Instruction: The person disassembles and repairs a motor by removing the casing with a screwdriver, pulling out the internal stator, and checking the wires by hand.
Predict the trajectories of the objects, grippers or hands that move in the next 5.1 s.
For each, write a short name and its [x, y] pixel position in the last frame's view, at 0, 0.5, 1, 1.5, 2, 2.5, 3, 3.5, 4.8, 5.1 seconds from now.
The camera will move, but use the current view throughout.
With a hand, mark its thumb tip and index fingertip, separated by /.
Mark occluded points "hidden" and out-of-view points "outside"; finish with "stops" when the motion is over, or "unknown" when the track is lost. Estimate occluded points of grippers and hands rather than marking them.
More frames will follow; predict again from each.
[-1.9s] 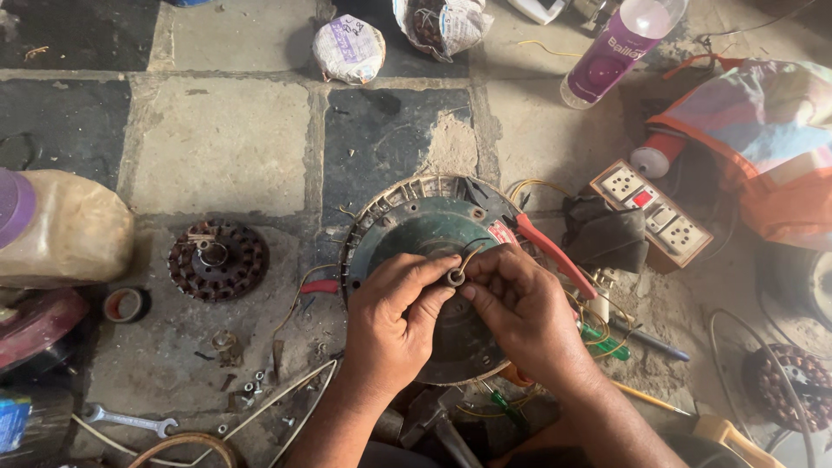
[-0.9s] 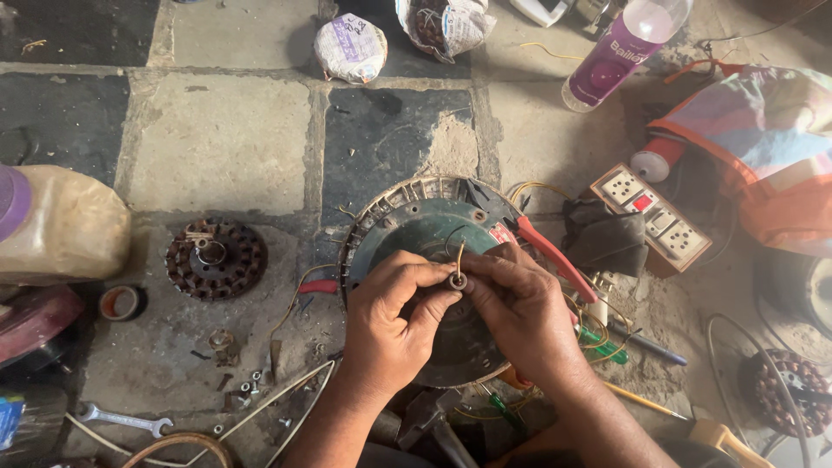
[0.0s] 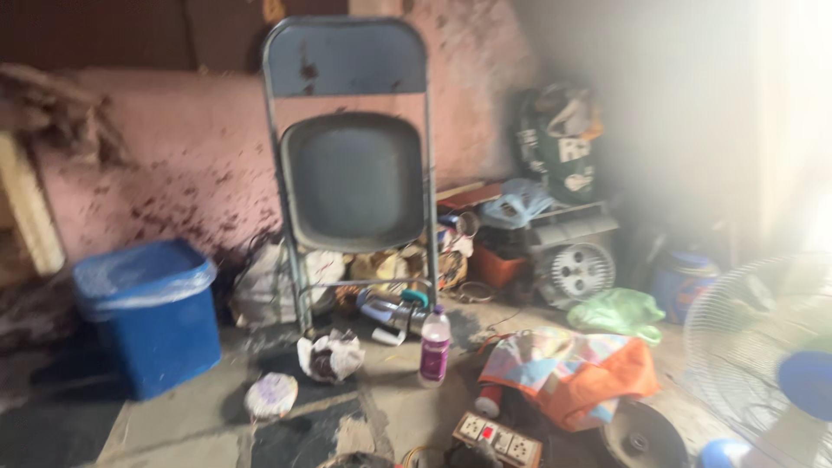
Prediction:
round green fan motor with shaft: hidden hidden hidden outside [325, 465] [326, 462] [336, 465] [322, 459] stops
green-handled screwdriver: outside outside outside outside outside outside outside outside [370, 446] [351, 446]
thin yellow wire piece: hidden hidden hidden hidden [335, 432] [333, 426] [316, 430] [314, 432] [322, 427] [322, 427]

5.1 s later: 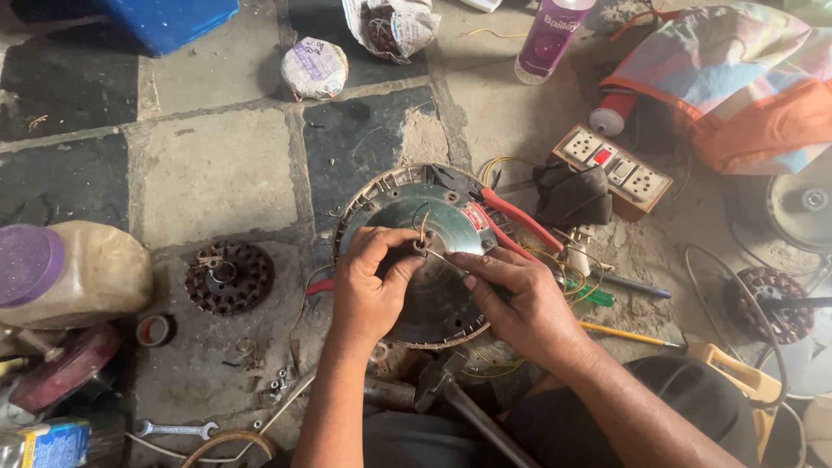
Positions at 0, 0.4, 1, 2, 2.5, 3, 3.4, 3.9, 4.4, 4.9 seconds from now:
green-handled screwdriver: [473, 276] [473, 273] [473, 273] [475, 268] [475, 249] [477, 243] [500, 232] [472, 252] [474, 231] [486, 247]
right hand: [470, 284]/[450, 256] [474, 285]/[450, 257] [476, 280]/[450, 253] [472, 277]/[451, 255] [456, 264]/[458, 231] [441, 252]/[445, 250] [456, 238]/[471, 235] [442, 241]/[438, 244] [444, 223]/[444, 233] [446, 241]/[450, 239]

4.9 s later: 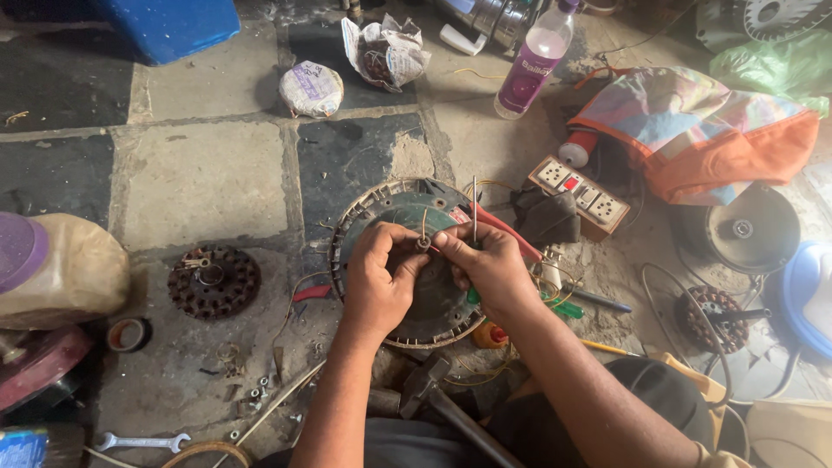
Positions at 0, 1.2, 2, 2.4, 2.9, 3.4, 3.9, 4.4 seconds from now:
thin yellow wire piece: [424, 222] [431, 221] [437, 217] stops
left hand: [423, 253]/[412, 241] [426, 256]/[416, 243] [429, 252]/[414, 238] [427, 256]/[415, 241] [428, 250]/[415, 239] [440, 241]/[427, 242] [455, 234]/[433, 232] [450, 232]/[428, 237]
right hand: [440, 238]/[443, 237] [437, 252]/[435, 240] [438, 249]/[439, 244] [443, 249]/[446, 246] [442, 244]/[443, 240] [434, 254]/[439, 242] [440, 244]/[447, 237] [436, 245]/[451, 236]

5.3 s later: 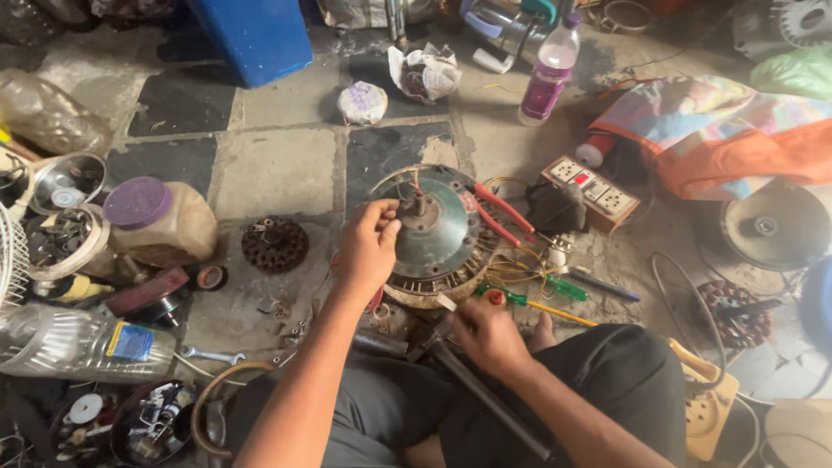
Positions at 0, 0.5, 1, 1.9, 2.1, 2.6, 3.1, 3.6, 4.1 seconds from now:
green-handled screwdriver: [464, 319] [450, 337] [456, 333] [468, 325] stops
thin yellow wire piece: [417, 181] [404, 179] [406, 194] hidden hidden hidden hidden [422, 200] [421, 202]
left hand: [397, 216]/[394, 201] [424, 199]/[415, 190] [425, 198]/[415, 193] [425, 196]/[415, 191] [427, 196]/[418, 191] [422, 191]/[419, 174] [435, 188]/[424, 187] [415, 186]/[407, 185] [411, 185]/[406, 190]
right hand: [452, 315]/[462, 316] [438, 358]/[438, 344] [460, 274]/[459, 259] [438, 197]/[436, 185] [427, 194]/[422, 183] [432, 190]/[431, 191] [425, 199]/[423, 196] [431, 210]/[426, 202] [429, 215]/[432, 208]

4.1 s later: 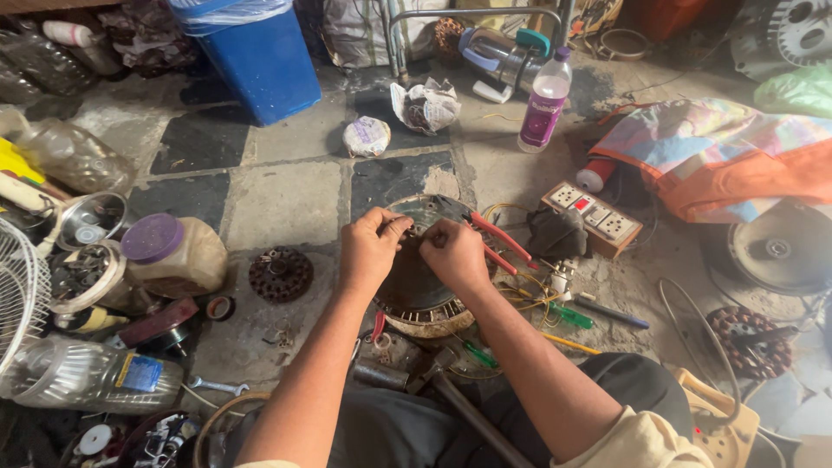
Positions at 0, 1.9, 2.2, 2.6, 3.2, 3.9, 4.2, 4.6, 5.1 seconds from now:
round green fan motor with shaft: [419, 257] hidden [425, 223] [417, 225] [401, 263] [400, 264] [403, 262] [400, 260] [398, 267]
thin yellow wire piece: [419, 234] hidden hidden hidden hidden [405, 228] [409, 220] [433, 254] [514, 282]
right hand: [428, 246]/[431, 239] [416, 235]/[411, 229] [417, 238]/[412, 235] [423, 245]/[420, 237] [415, 246]/[415, 238] [413, 247]/[415, 240] [418, 252]/[415, 240] [442, 258]/[438, 239] [524, 281]/[520, 266]

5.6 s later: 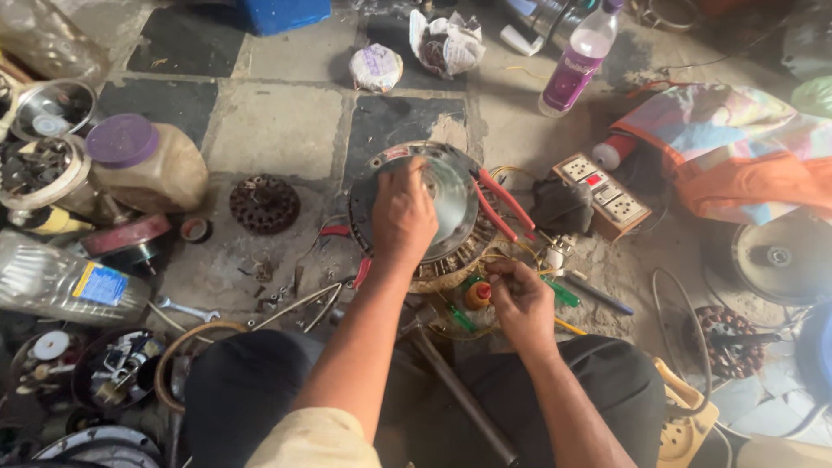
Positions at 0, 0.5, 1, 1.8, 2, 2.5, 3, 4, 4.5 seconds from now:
green-handled screwdriver: [458, 315] [452, 305] [452, 305] [477, 234] [470, 224] [464, 226] [463, 227] [460, 228] [456, 226]
right hand: [495, 278]/[491, 269] [458, 324]/[460, 316] [461, 326]/[462, 319] [479, 242]/[473, 223] [462, 223]/[453, 207] [453, 232]/[447, 210] [451, 233]/[447, 210] [451, 236]/[446, 212] [445, 231]/[440, 208]

